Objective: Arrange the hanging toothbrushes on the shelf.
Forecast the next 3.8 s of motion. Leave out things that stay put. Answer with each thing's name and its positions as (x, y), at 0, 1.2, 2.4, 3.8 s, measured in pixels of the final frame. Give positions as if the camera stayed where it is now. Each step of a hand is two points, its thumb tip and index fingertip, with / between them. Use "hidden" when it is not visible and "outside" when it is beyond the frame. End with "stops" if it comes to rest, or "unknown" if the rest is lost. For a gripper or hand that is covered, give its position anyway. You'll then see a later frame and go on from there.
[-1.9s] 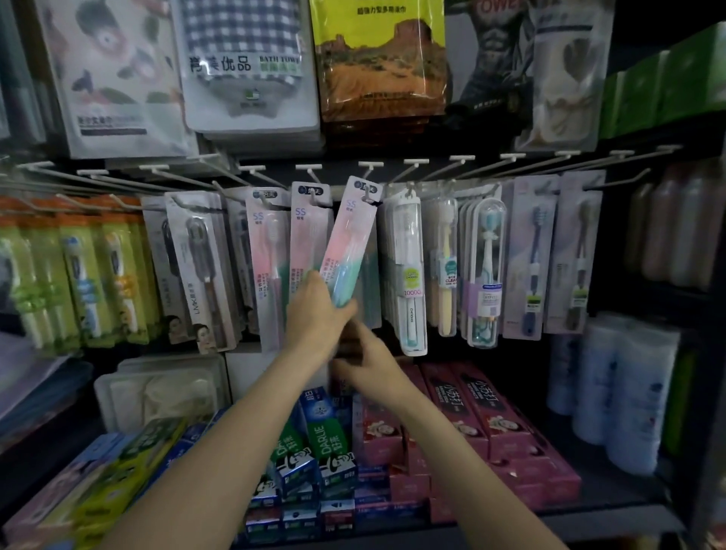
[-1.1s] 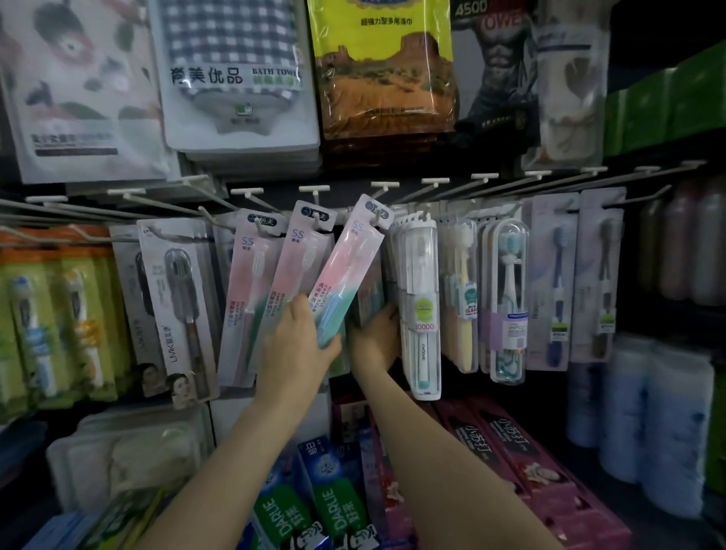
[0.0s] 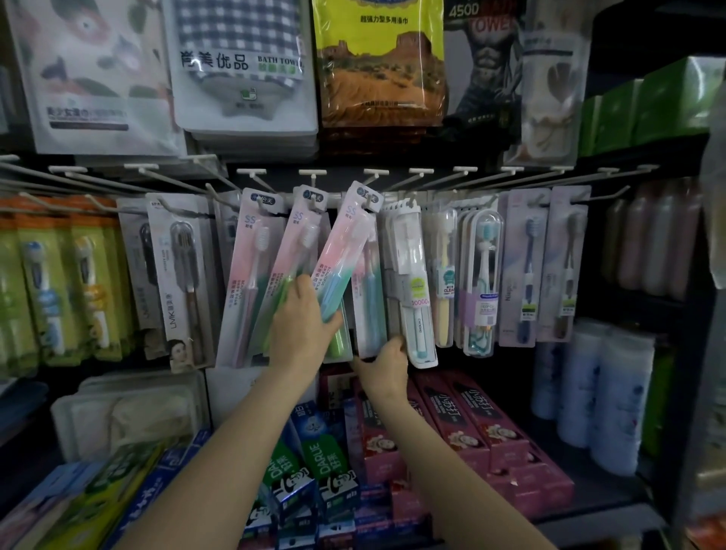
pink pack with blue toothbrush: (343, 252) (370, 261) (375, 260) (350, 270)
pink pack with green toothbrush: (290, 263) (317, 274) (317, 274) (306, 278)
pink pack with pink toothbrush: (248, 278) (274, 279) (274, 279) (241, 271)
cream toothbrush in clear case: (444, 278) (444, 278) (452, 266) (431, 277)
left hand: (339, 307)/(315, 287) (392, 314)/(340, 269) (383, 327)/(366, 269) (265, 319)/(222, 268)
right hand: (349, 357)/(385, 340) (394, 303)/(431, 253) (434, 315)/(460, 281) (292, 301)/(337, 271)

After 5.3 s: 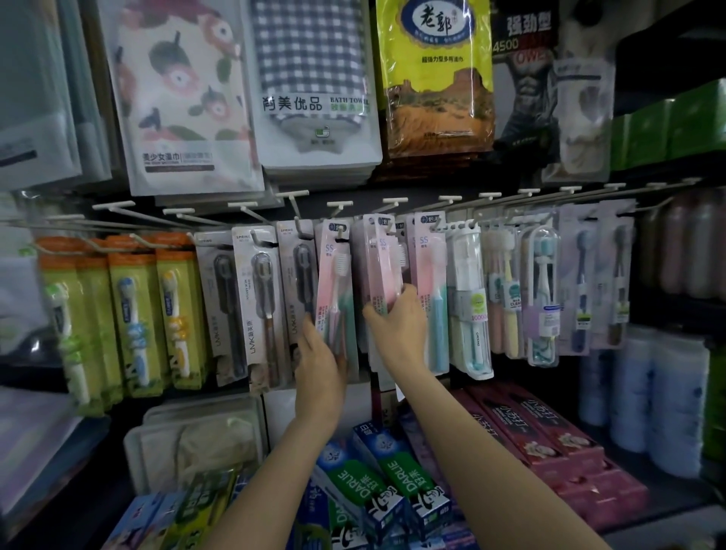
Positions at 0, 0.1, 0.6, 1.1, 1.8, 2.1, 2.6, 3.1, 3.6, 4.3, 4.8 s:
pink pack with green toothbrush: (383, 290) (388, 291) (386, 295) (386, 300) (387, 301) (387, 301) (387, 301) (387, 301) (393, 299) (393, 303) (384, 303)
left hand: (331, 354)/(305, 314) (336, 354)/(309, 317) (338, 355)/(306, 314) (328, 357)/(303, 310) (343, 359)/(310, 324) (346, 360)/(316, 332) (327, 363)/(299, 329) (283, 361)/(285, 317) (281, 361)/(290, 324) (276, 378)/(279, 335) (273, 373)/(280, 338)
right hand: (369, 304)/(389, 298) (374, 303)/(395, 300) (370, 339)/(412, 307) (375, 285)/(398, 270) (424, 315)/(454, 289) (415, 321)/(443, 285) (390, 305)/(406, 275) (321, 324)/(360, 303) (328, 317)/(377, 293) (322, 321)/(367, 304) (325, 366)/(369, 334)

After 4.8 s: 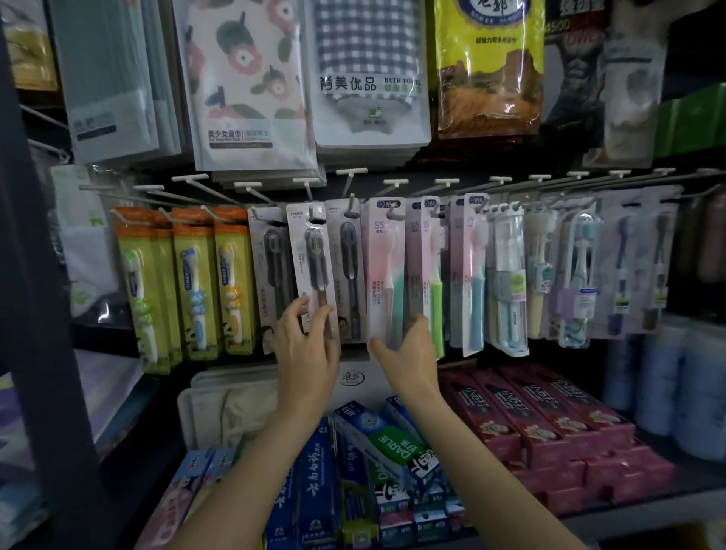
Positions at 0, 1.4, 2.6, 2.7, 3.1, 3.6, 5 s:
pink pack with pink toothbrush: (386, 274) (388, 271) (383, 271) (384, 272) (385, 276) (402, 281) (398, 278)
left hand: (323, 341)/(330, 309) (411, 314)/(365, 282) (400, 317)/(362, 281) (402, 317)/(366, 282) (404, 340)/(361, 303) (397, 335)/(356, 296) (408, 320)/(365, 282)
right hand: (372, 336)/(411, 309) (412, 286)/(450, 260) (413, 273)/(440, 260) (414, 274)/(441, 263) (418, 316)/(449, 294) (445, 313)/(471, 292) (456, 295)/(493, 249)

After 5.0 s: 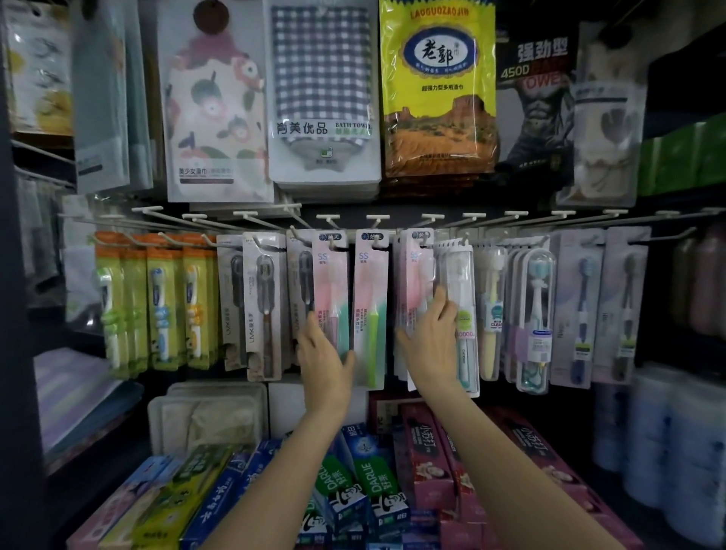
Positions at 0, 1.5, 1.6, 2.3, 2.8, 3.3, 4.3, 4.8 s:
pink pack with pink toothbrush: (331, 306) (312, 307) stops
white pack with brown toothbrush: (263, 306) (270, 291) (267, 286) (257, 293) (254, 299) stops
left hand: (349, 349)/(308, 308) (273, 337)/(243, 306) (262, 334)/(239, 303) (260, 349)/(237, 307) (262, 354)/(240, 311) (256, 354)/(226, 310) (248, 353)/(227, 312) (259, 357)/(237, 319)
right hand: (400, 328)/(440, 284) (288, 325)/(332, 301) (287, 320)/(332, 296) (276, 317)/(312, 310) (269, 323)/(306, 314) (248, 339)/(292, 337) (269, 281)/(315, 259) (258, 310)/(301, 298)

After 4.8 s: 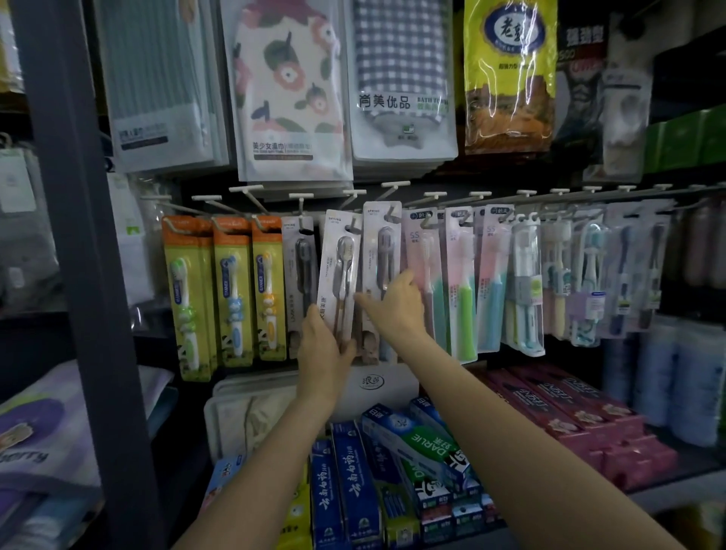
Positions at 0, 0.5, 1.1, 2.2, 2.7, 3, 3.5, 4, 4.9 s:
left hand: (353, 341)/(320, 305) (384, 290)/(384, 247) (410, 239)/(406, 202) (393, 244)/(396, 195) (379, 314)/(364, 277) (371, 314)/(361, 277) (367, 341)/(357, 296) (335, 337)/(312, 304) (342, 324)/(326, 300)
right hand: (355, 294)/(391, 278) (417, 236)/(433, 210) (415, 229)/(419, 208) (404, 250)/(432, 206) (409, 320)/(442, 274) (406, 316)/(442, 263) (425, 335)/(444, 287) (416, 336)/(419, 300) (357, 331)/(356, 309)

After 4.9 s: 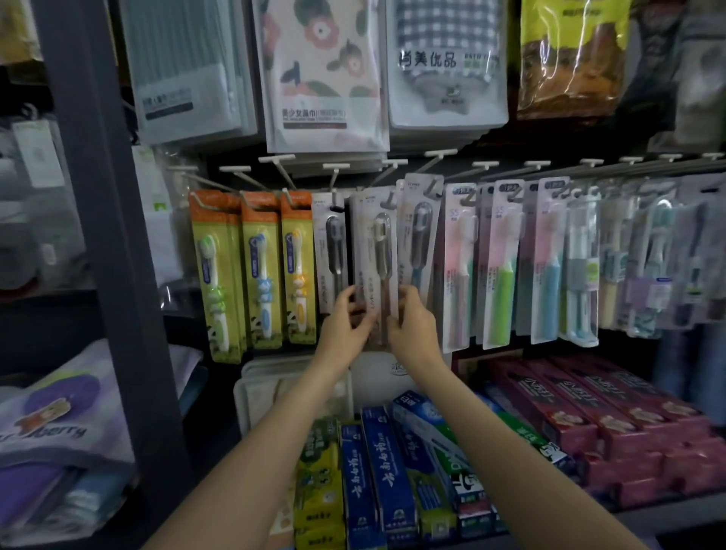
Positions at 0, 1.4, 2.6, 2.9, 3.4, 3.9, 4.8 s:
white pack with brown toothbrush: (375, 266) (350, 234) (362, 246) (365, 248) (363, 248) (369, 254) (385, 266)
white pack with brown toothbrush: hidden (374, 263) (382, 269) (386, 272) (384, 276) (396, 278) hidden
left hand: (376, 307)/(358, 281) (329, 287)/(306, 248) (351, 302)/(324, 268) (356, 303)/(325, 266) (356, 305)/(320, 264) (375, 308)/(336, 274) (410, 271)/(348, 229)
right hand: (392, 315)/(391, 292) (352, 285)/(398, 266) (359, 305)/(394, 287) (356, 329)/(399, 302) (358, 344)/(391, 330) (385, 356)/(421, 333) (410, 268)/(449, 225)

